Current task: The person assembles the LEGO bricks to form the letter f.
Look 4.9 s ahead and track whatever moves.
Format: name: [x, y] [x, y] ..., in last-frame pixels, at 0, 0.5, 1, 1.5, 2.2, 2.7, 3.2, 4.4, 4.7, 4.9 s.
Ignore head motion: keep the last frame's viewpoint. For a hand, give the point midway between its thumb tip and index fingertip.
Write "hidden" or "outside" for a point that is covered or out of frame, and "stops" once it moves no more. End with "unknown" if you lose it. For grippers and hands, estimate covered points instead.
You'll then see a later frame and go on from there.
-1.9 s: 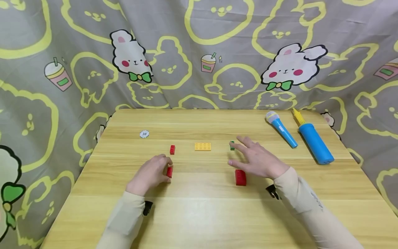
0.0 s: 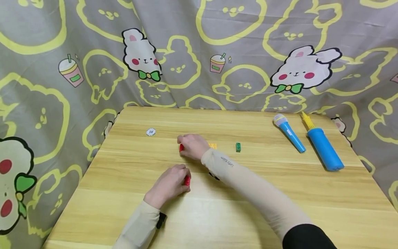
small red LEGO brick: [187, 181] [194, 179] [202, 179] [202, 181] hidden hidden [202, 181] stops
small red LEGO brick: [182, 148] [204, 155] [206, 174] [203, 176] stops
left hand: [188, 187] [195, 187] [204, 185] [204, 184] [202, 183] stops
right hand: [180, 148] [201, 158] [204, 177] [201, 179] [200, 179] [201, 180] [202, 176] [207, 149] stops

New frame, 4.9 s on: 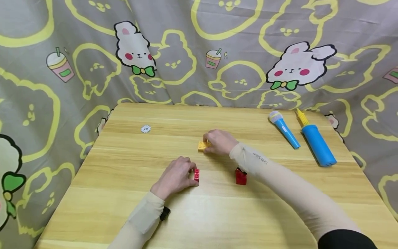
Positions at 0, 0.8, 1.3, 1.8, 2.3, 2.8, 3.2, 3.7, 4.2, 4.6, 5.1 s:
flat yellow LEGO brick: [203, 147] [200, 172] [197, 172] [196, 172] [196, 172] [199, 173] [199, 173] [199, 172] [199, 173] [195, 172] [194, 172]
small green LEGO brick: [234, 144] [234, 144] [234, 144] [234, 144] [234, 144] [234, 144] [234, 144] [232, 142] [208, 157] [200, 169] [197, 170]
right hand: [205, 148] [200, 175] [197, 176] [197, 176] [196, 176] [225, 149] [233, 142] [231, 144] [208, 162] [199, 173] [195, 175]

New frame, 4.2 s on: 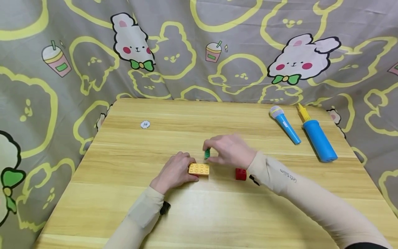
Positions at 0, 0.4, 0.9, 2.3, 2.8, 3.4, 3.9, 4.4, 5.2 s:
small green LEGO brick: [207, 154] [199, 165] [196, 166] [197, 166] [198, 166] [197, 166] [197, 166] [195, 170] [195, 170]
wide curved red LEGO brick: [241, 174] [241, 174] [241, 174] [241, 174] [241, 169] [231, 158] [207, 161] [197, 167] [197, 164]
right hand: [207, 158] [198, 170] [195, 171] [236, 166] [240, 172] [227, 158] [203, 162] [194, 166] [194, 165]

